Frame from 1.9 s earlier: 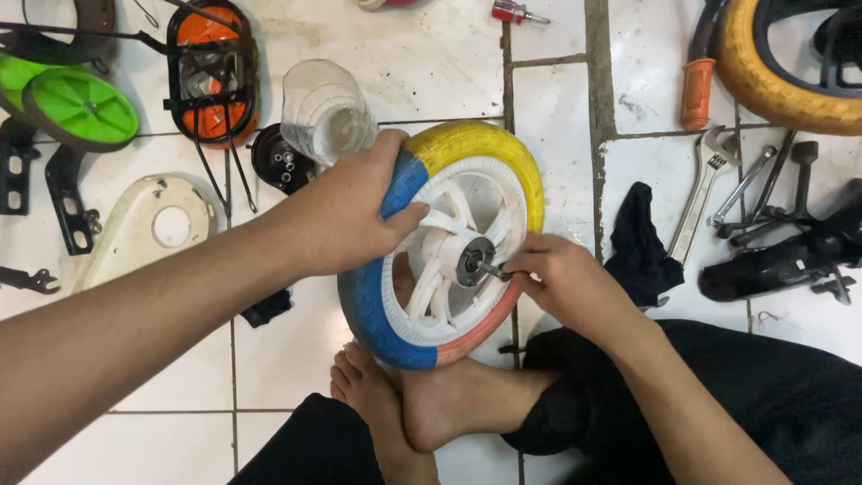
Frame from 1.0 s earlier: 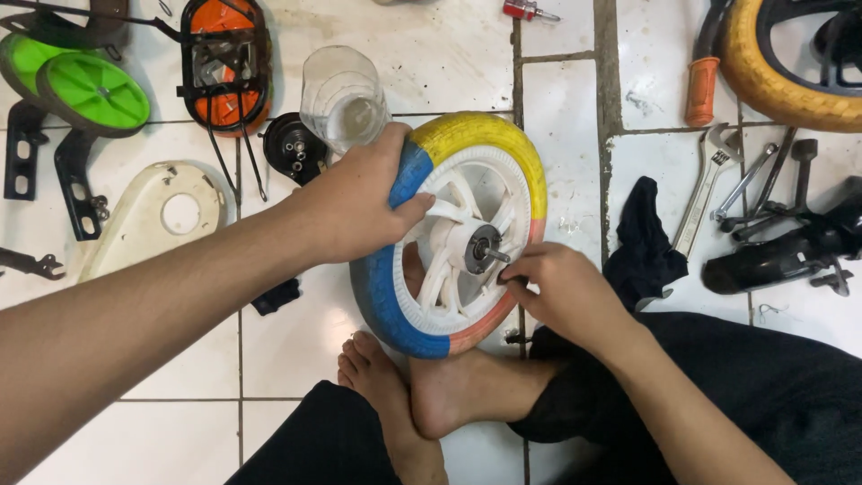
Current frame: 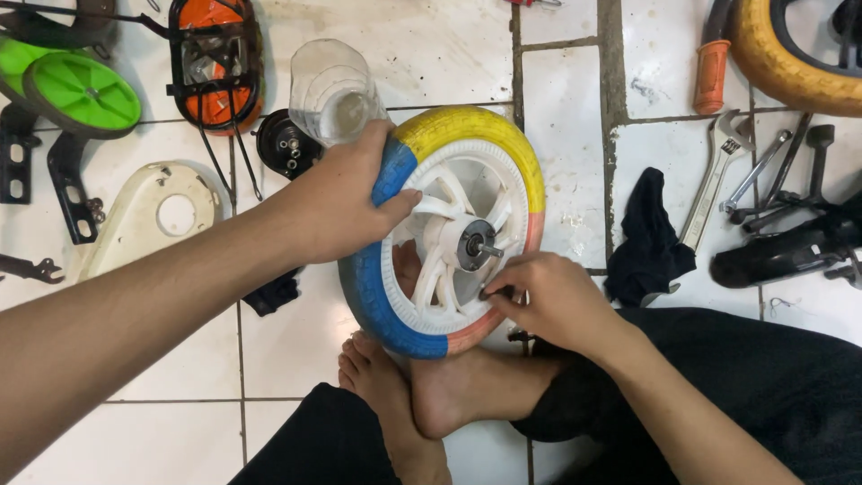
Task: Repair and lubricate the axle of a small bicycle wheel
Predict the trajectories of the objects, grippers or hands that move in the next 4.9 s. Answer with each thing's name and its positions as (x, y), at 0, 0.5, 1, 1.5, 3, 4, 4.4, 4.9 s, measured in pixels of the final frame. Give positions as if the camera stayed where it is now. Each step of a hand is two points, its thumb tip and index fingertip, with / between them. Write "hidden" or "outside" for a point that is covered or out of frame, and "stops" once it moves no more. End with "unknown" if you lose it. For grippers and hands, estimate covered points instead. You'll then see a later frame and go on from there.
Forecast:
white wheel with multicolored tire: (442, 233) (443, 236) (446, 232) (437, 235) (433, 230) (449, 208) (459, 208) (470, 216)
small dark scouring pad: (493, 294) (476, 311) (476, 307) (453, 316) (513, 282) (526, 235) (515, 239) (540, 218)
left hand: (413, 190)/(397, 135) (418, 196)/(402, 138) (418, 190)/(403, 137) (419, 194)/(395, 158) (406, 192)/(390, 135) (449, 147)/(443, 85) (473, 139)/(466, 90) (491, 148)/(490, 98)
right hand: (494, 302)/(491, 296) (470, 319)/(465, 315) (474, 318)/(466, 305) (457, 342)/(462, 333) (507, 295)/(502, 282) (521, 252)/(516, 236) (507, 253)/(503, 237) (538, 221)/(535, 208)

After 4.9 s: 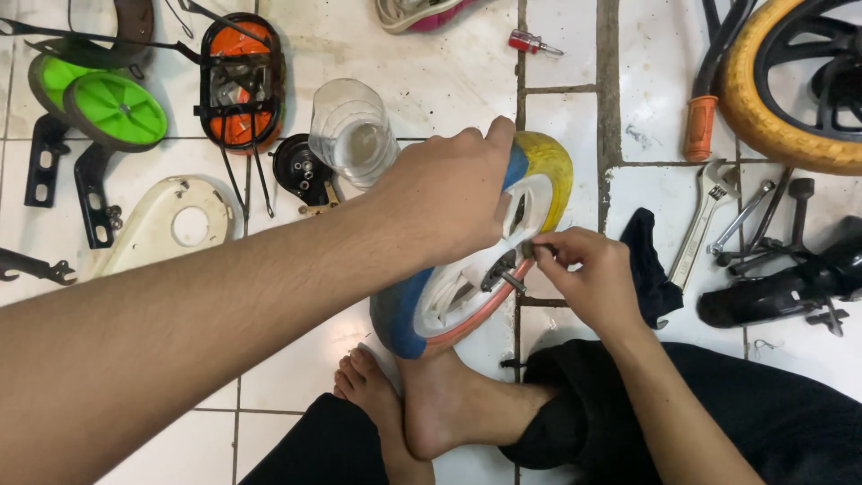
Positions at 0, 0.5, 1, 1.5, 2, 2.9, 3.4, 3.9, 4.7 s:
white wheel with multicolored tire: (471, 248) (471, 250) (481, 263) (484, 262) (486, 258) (482, 253) (452, 226) (499, 254) (506, 259)
small dark scouring pad: (536, 251) (543, 229) (550, 209) (564, 198) (557, 207) (570, 204) (552, 225) (577, 221) (524, 255)
left hand: (494, 190)/(494, 144) (500, 195)/(502, 133) (544, 171)/(540, 143) (549, 180)/(550, 146) (549, 177)/(549, 145) (543, 205)/(538, 136) (454, 151)/(448, 110) (421, 235)/(404, 205) (435, 229)/(416, 209)
right hand: (534, 253)/(532, 241) (546, 231)/(550, 217) (554, 215)/(563, 205) (572, 202)/(585, 190) (561, 219)/(576, 198) (572, 205)/(581, 191) (548, 232)/(550, 214) (576, 229)/(575, 217) (533, 264)/(524, 253)

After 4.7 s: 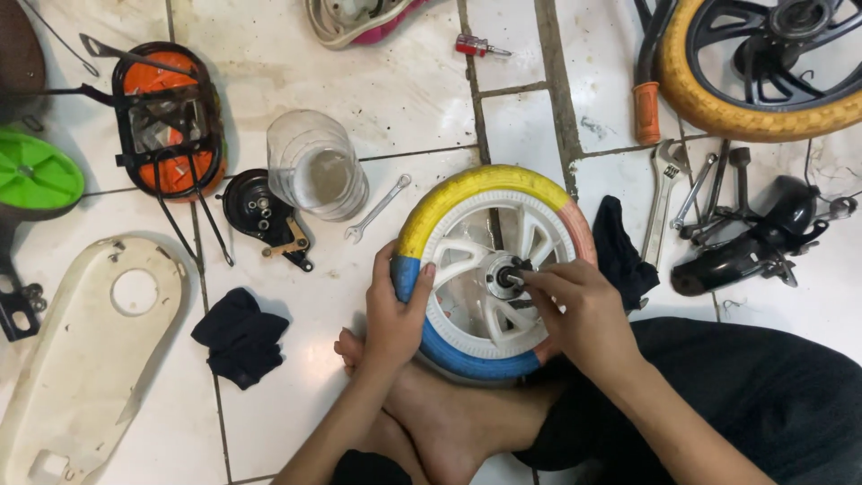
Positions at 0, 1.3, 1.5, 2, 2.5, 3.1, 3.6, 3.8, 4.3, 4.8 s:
clear plastic cup: (317, 166) (317, 166) (317, 166) (303, 164) (321, 221) (329, 228) (320, 222) (316, 226) stops
small dark scouring pad: (519, 275) (505, 250) (481, 249) (442, 237) (287, 231) (293, 233) (297, 234) (299, 234) (280, 221) (280, 216)
left hand: (427, 266)/(400, 244) (393, 261)/(349, 244) (333, 222)/(243, 213) (329, 203)/(247, 126) (345, 246)/(272, 189) (356, 257)/(283, 193) (360, 248)/(278, 188) (352, 245)/(277, 187) (351, 250)/(276, 191) (354, 253)/(275, 194)
right hand: (533, 286)/(523, 277) (512, 257)/(506, 244) (480, 256)/(476, 240) (438, 242)/(437, 236) (300, 225)/(269, 190) (399, 236)/(403, 233) (342, 255)/(350, 250) (309, 252)/(308, 244) (277, 225)/(275, 231) (298, 226)/(306, 230)

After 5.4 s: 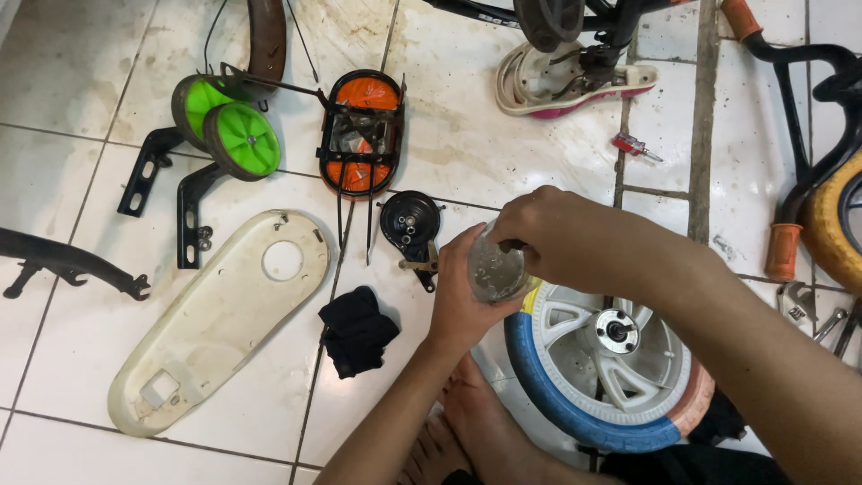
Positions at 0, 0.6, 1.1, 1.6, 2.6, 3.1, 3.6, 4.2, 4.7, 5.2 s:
white wheel with multicolored tire: (609, 344) (609, 344) (609, 344) (609, 344) (609, 344) (609, 344) (614, 347) (630, 346) stops
small dark scouring pad: (510, 245) (498, 250) (492, 242) (511, 225) (516, 235) (544, 246) (726, 343) (695, 359) (690, 359) (696, 364)
left hand: (525, 295)/(481, 223) (523, 293)/(479, 225) (522, 294)/(478, 226) (520, 296)/(477, 226) (521, 298)/(474, 226) (556, 357)/(507, 341) (574, 360)/(537, 343) (605, 350)/(580, 337) (598, 355)/(577, 340) (594, 355)/(576, 348)
right hand: (515, 256)/(506, 264) (500, 265)/(500, 258) (494, 254)/(497, 249) (506, 234)/(508, 224) (516, 245)/(508, 230) (533, 262)/(522, 238) (718, 357)/(721, 334) (694, 371)/(697, 354) (693, 370)/(694, 355) (703, 377)/(698, 361)

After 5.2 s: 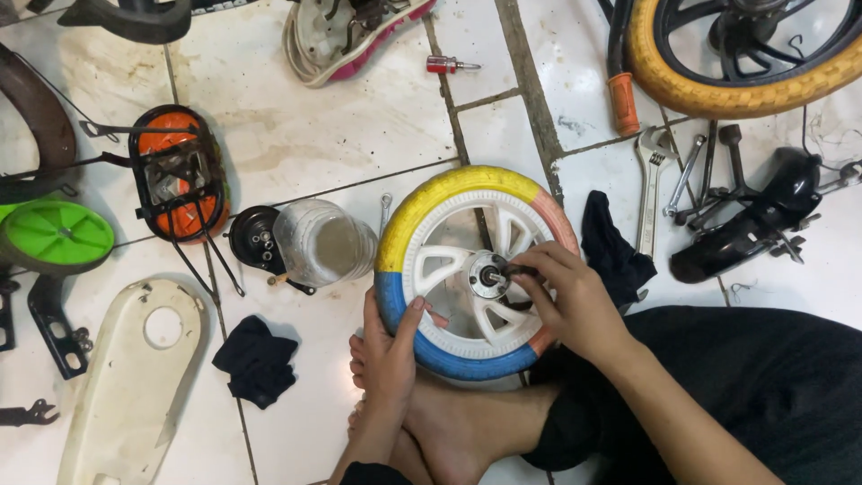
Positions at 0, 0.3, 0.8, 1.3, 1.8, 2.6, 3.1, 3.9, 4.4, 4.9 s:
white wheel with multicolored tire: (478, 273) (478, 272) (476, 272) (480, 277) (484, 284) (476, 273) (523, 289) (534, 284) (521, 280) (519, 275)
small dark scouring pad: (510, 267) (510, 270) (501, 290) (494, 302) (494, 308) (510, 278) (521, 288) (540, 306) (521, 290) (521, 292)
left hand: (417, 300)/(410, 298) (419, 299)/(410, 293) (418, 301)/(409, 296) (419, 304)/(407, 293) (430, 332)/(404, 303) (447, 322)/(416, 277) (495, 343)/(456, 290) (487, 336)/(455, 285) (473, 328)/(440, 279) (471, 328)/(442, 277)
right hand: (516, 278)/(510, 264) (510, 282)/(507, 268) (496, 300)/(502, 286) (487, 310)/(488, 297) (484, 307)/(490, 295) (504, 291)/(507, 266) (519, 310)/(519, 298) (528, 314)/(519, 300) (518, 300)/(510, 278) (519, 306)/(508, 285)

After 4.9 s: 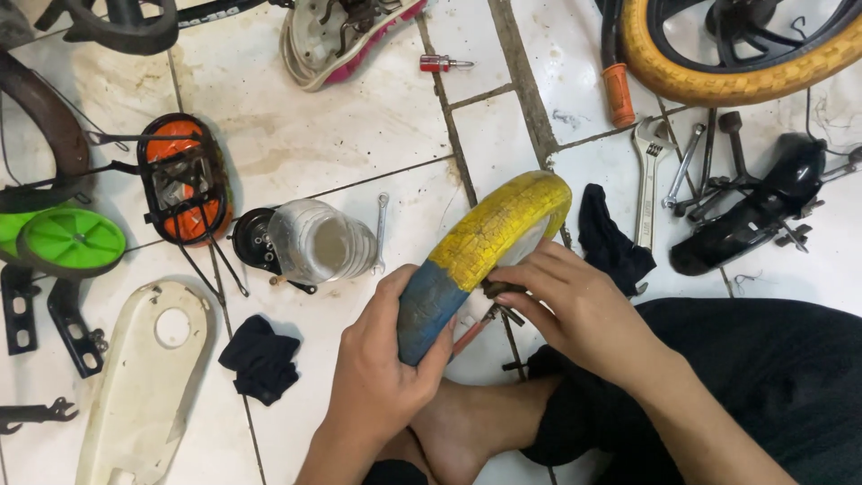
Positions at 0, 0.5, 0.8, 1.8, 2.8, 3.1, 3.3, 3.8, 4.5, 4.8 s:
white wheel with multicolored tire: (483, 268) (479, 267) (475, 265) (470, 267) (446, 259) (476, 269) stops
small dark scouring pad: (501, 287) (498, 295) (495, 283) (484, 295) (550, 257) (537, 248) (548, 233) (515, 250) (529, 254) (538, 250)
left hand: (450, 322)/(421, 272) (442, 319)/(413, 266) (441, 320)/(409, 264) (458, 333)/(414, 279) (415, 311)/(374, 270) (426, 322)/(398, 285) (432, 316)/(402, 280) (418, 308)/(387, 282) (419, 306)/(390, 280) (420, 330)/(375, 298)
right hand: (499, 301)/(489, 280) (506, 303)/(489, 284) (491, 292)/(484, 271) (479, 315)/(479, 295) (546, 272)/(552, 253) (545, 248)/(544, 238) (559, 233)/(558, 224) (514, 265)/(511, 246) (531, 253)/(528, 239) (546, 251)/(542, 243)

